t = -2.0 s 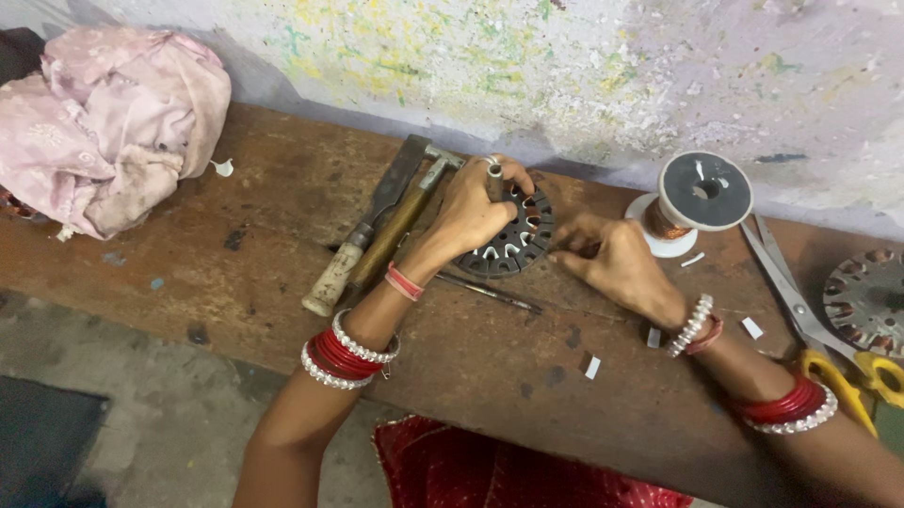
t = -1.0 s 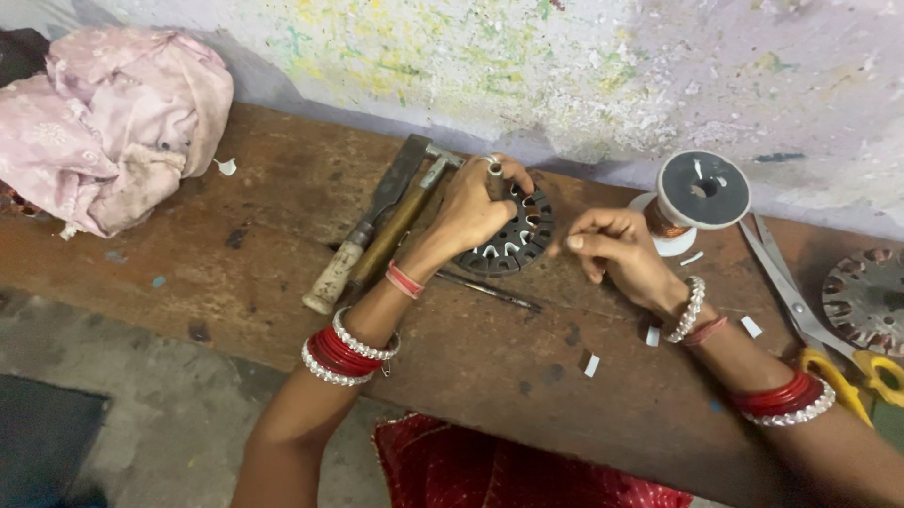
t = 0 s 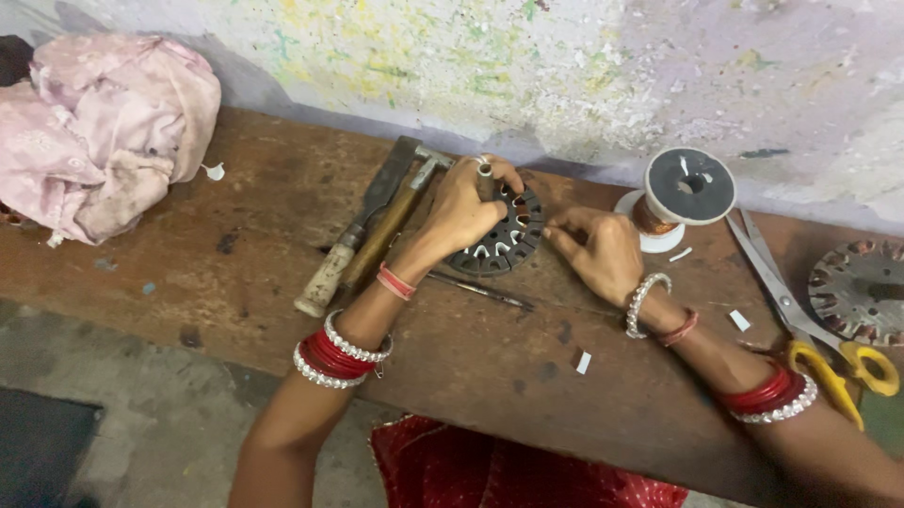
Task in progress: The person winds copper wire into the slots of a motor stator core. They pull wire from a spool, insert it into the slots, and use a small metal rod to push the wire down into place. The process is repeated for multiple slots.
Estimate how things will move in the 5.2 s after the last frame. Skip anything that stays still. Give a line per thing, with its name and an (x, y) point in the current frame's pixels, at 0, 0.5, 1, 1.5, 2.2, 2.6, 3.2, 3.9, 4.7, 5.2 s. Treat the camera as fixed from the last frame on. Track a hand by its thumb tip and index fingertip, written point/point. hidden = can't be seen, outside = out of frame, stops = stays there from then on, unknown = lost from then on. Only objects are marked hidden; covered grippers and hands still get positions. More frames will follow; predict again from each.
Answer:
right hand: (553, 232)/(552, 224) (556, 234)/(560, 228) (556, 222)/(561, 215) (573, 237)/(564, 239) (579, 216)/(571, 223) (553, 240)/(555, 226) (557, 218)/(560, 217) (562, 218)/(562, 221) (562, 234)/(556, 236) (549, 249)/(549, 239)

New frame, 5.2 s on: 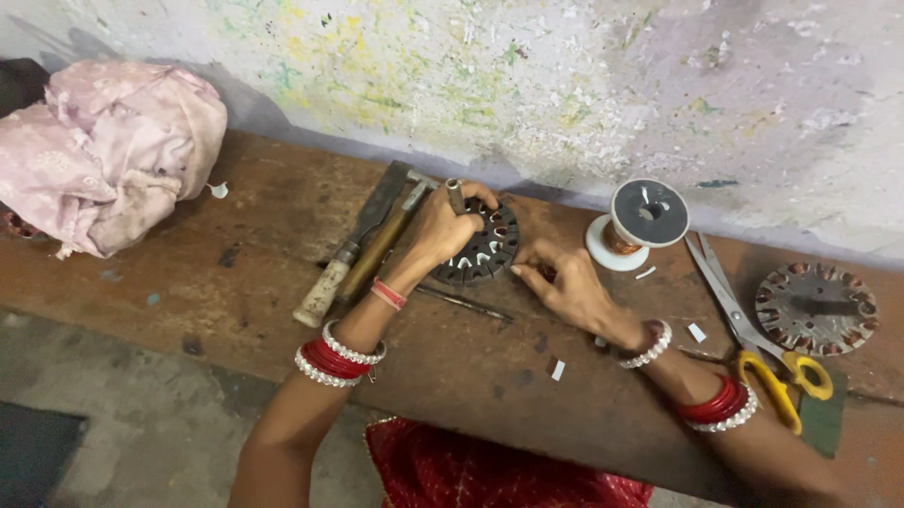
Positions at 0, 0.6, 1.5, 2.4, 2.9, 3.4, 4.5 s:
white spool of copper wire: (636, 226) (636, 226) (636, 226) (631, 222) (590, 177) (587, 188) (642, 195)
left hand: (481, 226)/(489, 209) (480, 232)/(492, 215) (480, 232)/(492, 215) (496, 212)/(458, 172) (584, 225)/(512, 153) (581, 245)/(595, 247) (578, 261)/(568, 288)
right hand: (519, 271)/(519, 263) (527, 251)/(531, 243) (554, 267)/(545, 249) (611, 241)/(627, 171) (583, 227)/(646, 157) (585, 237)/(643, 171) (698, 165)/(641, 151)

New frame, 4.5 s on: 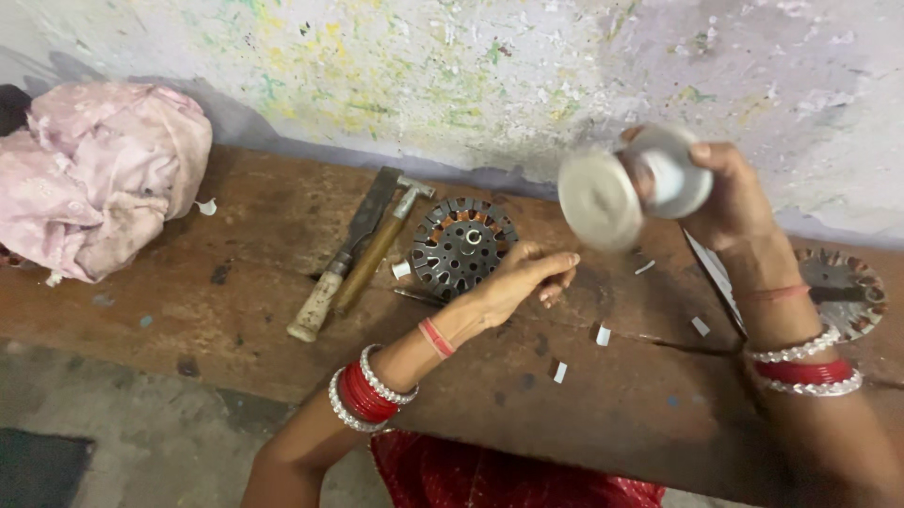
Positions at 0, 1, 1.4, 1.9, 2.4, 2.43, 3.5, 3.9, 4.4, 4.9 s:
white spool of copper wire: (636, 186) (613, 189) (637, 258) (634, 153) (624, 192) (624, 178) (638, 219) (602, 224) (587, 235) (587, 239)
left hand: (574, 257)/(566, 285) (574, 261)/(571, 288) (574, 259)/(581, 272) (575, 257)/(584, 268) (557, 244)/(561, 260) (557, 245)/(562, 260) (562, 248)/(572, 256) (563, 248)/(571, 241) (551, 252)/(552, 206) (537, 231)/(553, 196)
right hand: (690, 153)/(631, 141) (624, 207)/(640, 146) (679, 227)/(607, 212) (683, 137)/(664, 124) (627, 205)/(639, 169) (633, 193)/(646, 158) (693, 167)/(634, 181) (599, 241)/(617, 199) (602, 200)/(618, 201) (575, 251)/(599, 192)

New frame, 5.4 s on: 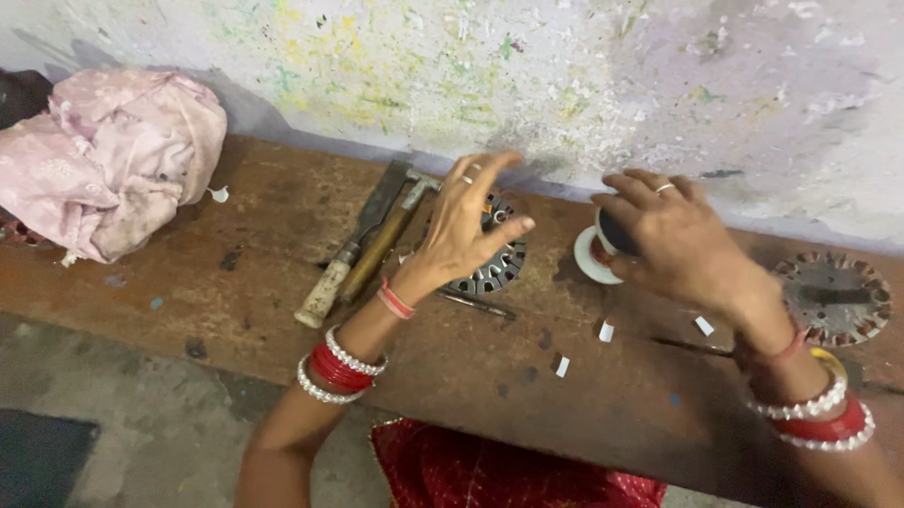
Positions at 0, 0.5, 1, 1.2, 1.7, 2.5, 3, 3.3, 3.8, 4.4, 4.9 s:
white spool of copper wire: (612, 243) (624, 218) stops
left hand: (534, 223)/(518, 157) (492, 210)/(489, 187) (488, 232)/(493, 191) (486, 231)/(491, 190) (484, 232)/(490, 192) (481, 235)/(491, 194) (479, 235)/(489, 195) (480, 234)/(489, 192) (478, 228)/(483, 189) (472, 219)/(475, 191) (469, 219)/(469, 201)
right hand: (602, 261)/(588, 187) (538, 249)/(537, 234) (536, 245)/(537, 237) (538, 251)/(535, 245) (534, 251)/(531, 241) (535, 233)/(538, 230) (548, 233)/(545, 229) (527, 253)/(525, 238) (537, 249)/(536, 246) (541, 264)/(544, 220) (518, 262)/(523, 234)

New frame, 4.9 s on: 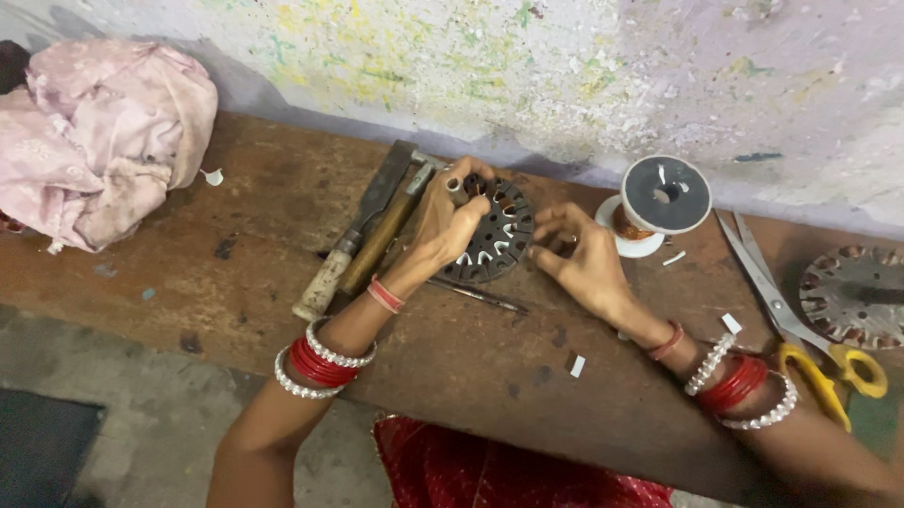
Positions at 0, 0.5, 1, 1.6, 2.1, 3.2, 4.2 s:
left hand: (483, 204)/(483, 185) (485, 214)/(485, 193) (482, 209)/(482, 196) (486, 209)/(484, 195) (487, 216)/(490, 208) (486, 212)/(487, 201) (488, 210)/(486, 200)
right hand: (535, 251)/(541, 221) (558, 216)/(556, 219) (567, 219)/(564, 232) (551, 227)/(552, 220) (545, 225)/(543, 220) (553, 237)/(551, 234) (576, 241)/(573, 244)

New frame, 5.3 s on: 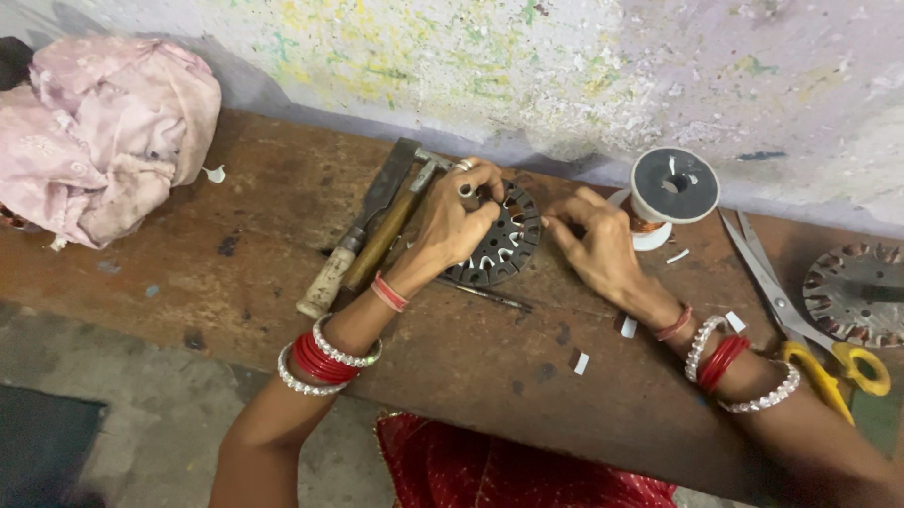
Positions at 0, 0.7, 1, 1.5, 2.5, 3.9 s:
right hand: (553, 219)/(551, 212) (553, 231)/(549, 239) (548, 238)/(548, 235) (552, 219)/(551, 213) (552, 231)/(549, 222) (555, 217)/(552, 214)

